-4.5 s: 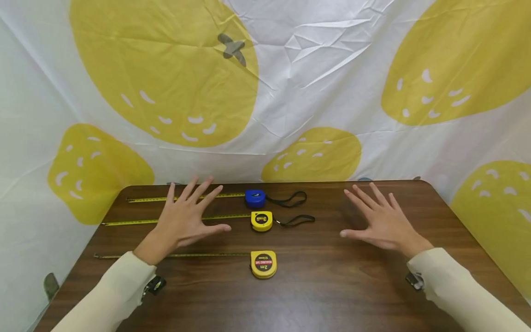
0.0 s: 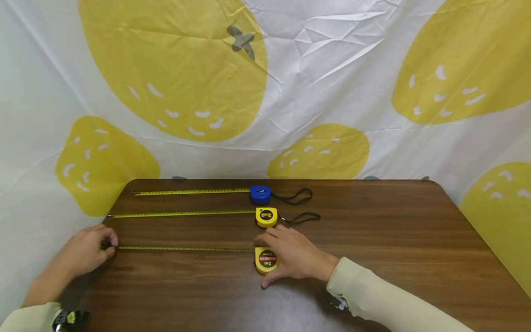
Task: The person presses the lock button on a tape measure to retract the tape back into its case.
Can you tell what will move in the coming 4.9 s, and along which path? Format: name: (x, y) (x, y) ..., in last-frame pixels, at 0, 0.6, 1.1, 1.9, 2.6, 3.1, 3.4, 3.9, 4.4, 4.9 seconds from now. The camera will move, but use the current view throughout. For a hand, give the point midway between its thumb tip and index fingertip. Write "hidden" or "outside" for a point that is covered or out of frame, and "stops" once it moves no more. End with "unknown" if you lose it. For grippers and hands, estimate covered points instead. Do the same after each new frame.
yellow tape measure with red and black label: (266, 260) (267, 260) (269, 259) (278, 250) (291, 244) (304, 245) (311, 247) (325, 248) (338, 249) (348, 249)
left hand: (126, 243) (125, 243) (126, 243) (132, 242) (142, 240) (156, 242) (163, 241) (174, 238) (185, 237) (195, 237)
right hand: (261, 258) (262, 257) (264, 254) (275, 247) (286, 242) (299, 245) (306, 246) (319, 247) (332, 248) (342, 248)

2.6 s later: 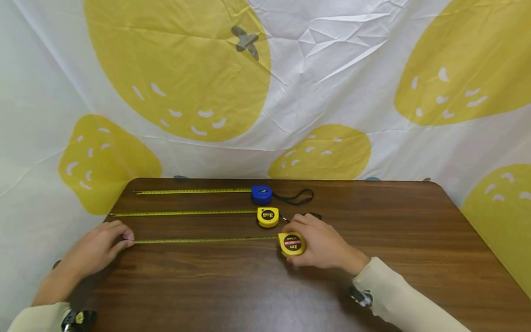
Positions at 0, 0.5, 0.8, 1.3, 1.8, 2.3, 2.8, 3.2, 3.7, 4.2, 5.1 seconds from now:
yellow tape measure with red and black label: (292, 244) (306, 246) (313, 247) (326, 249) (339, 250) (350, 250) (357, 249) (362, 246) (366, 235) (369, 226) (374, 210)
left hand: (144, 239) (158, 241) (164, 240) (176, 237) (186, 236) (196, 236) (203, 235) (207, 233) (210, 226) (210, 214) (209, 199)
right hand: (287, 242) (301, 245) (308, 246) (320, 247) (333, 248) (343, 249) (350, 246) (354, 243) (358, 233) (359, 225) (362, 210)

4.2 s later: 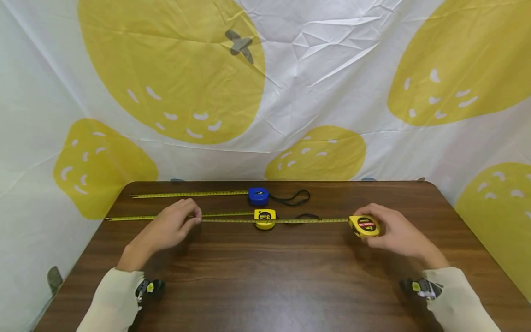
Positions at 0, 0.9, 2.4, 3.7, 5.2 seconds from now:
yellow tape measure with red and black label: (365, 226) (369, 210) (377, 195) stops
left hand: (207, 216) (206, 202) (205, 187) stops
right hand: (355, 225) (357, 210) (366, 195) (363, 200) (362, 202)

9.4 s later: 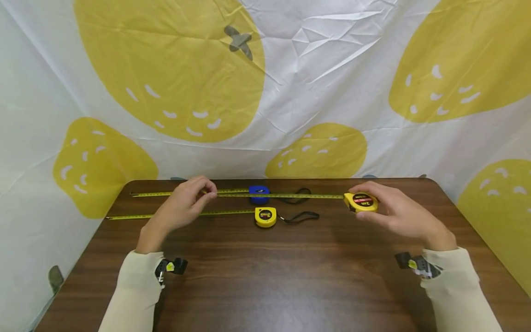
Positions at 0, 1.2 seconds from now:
yellow tape measure with red and black label: (362, 202) (351, 209)
left hand: (222, 193) (233, 198)
right hand: (350, 203) (341, 209)

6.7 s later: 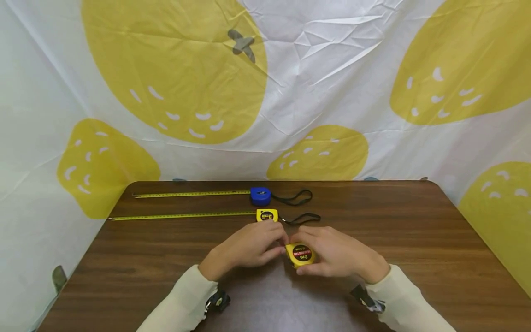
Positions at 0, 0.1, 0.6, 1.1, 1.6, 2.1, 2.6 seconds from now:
yellow tape measure with red and black label: (301, 255) (301, 254) (304, 258) (304, 264) (305, 267) stops
left hand: (287, 242) (287, 243) (284, 239) (281, 235) (279, 233) (273, 228) (259, 222)
right hand: (294, 252) (294, 253) (297, 256) (300, 262) (302, 267) (299, 256) (299, 237)

